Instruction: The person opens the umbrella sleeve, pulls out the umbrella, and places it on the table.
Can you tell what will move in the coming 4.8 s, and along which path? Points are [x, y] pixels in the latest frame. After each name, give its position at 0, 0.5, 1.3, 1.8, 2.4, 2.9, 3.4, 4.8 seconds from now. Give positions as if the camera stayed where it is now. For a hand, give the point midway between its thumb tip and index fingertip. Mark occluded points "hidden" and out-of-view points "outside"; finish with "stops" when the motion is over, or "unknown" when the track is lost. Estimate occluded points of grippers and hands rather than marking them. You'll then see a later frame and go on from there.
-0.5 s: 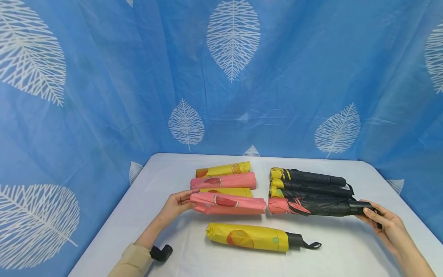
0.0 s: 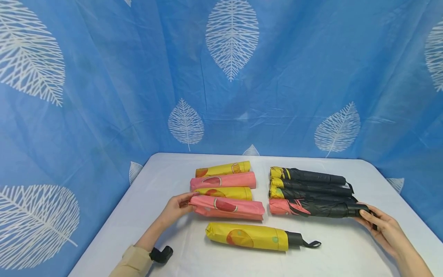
pink watermelon-print umbrella sleeve: [227, 207] [228, 210] [232, 220] stops
yellow fruit-print umbrella sleeve: [247, 237] [247, 237] [247, 237] [247, 237] [248, 235] [244, 228] [245, 210] [259, 205]
black folded umbrella with yellow tip: [294, 239] [294, 239] [294, 239] [294, 239] [294, 240] [293, 231] [300, 206] [317, 201]
left hand: [199, 201] [198, 205] [213, 214] [228, 232] [230, 229] [223, 222] [224, 207] [224, 201]
right hand: [364, 208] [359, 209] [361, 213] [360, 213] [365, 211] [359, 206] [320, 201] [318, 196]

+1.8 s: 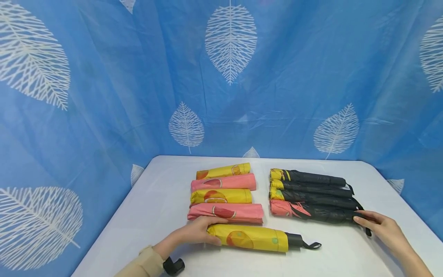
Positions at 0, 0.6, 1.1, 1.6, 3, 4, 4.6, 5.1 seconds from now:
yellow fruit-print umbrella sleeve: [247, 238] [248, 236] [244, 229] [244, 211] [258, 206] [257, 200] [245, 204] [234, 208]
black folded umbrella with yellow tip: [294, 241] [294, 241] [293, 232] [299, 207] [316, 202] [317, 199] [315, 205] [320, 210]
left hand: [228, 233] [230, 230] [224, 223] [224, 208] [224, 202] [219, 195] [207, 195] [200, 199]
right hand: [360, 214] [365, 212] [359, 207] [319, 202] [317, 197] [328, 195] [350, 202] [373, 210]

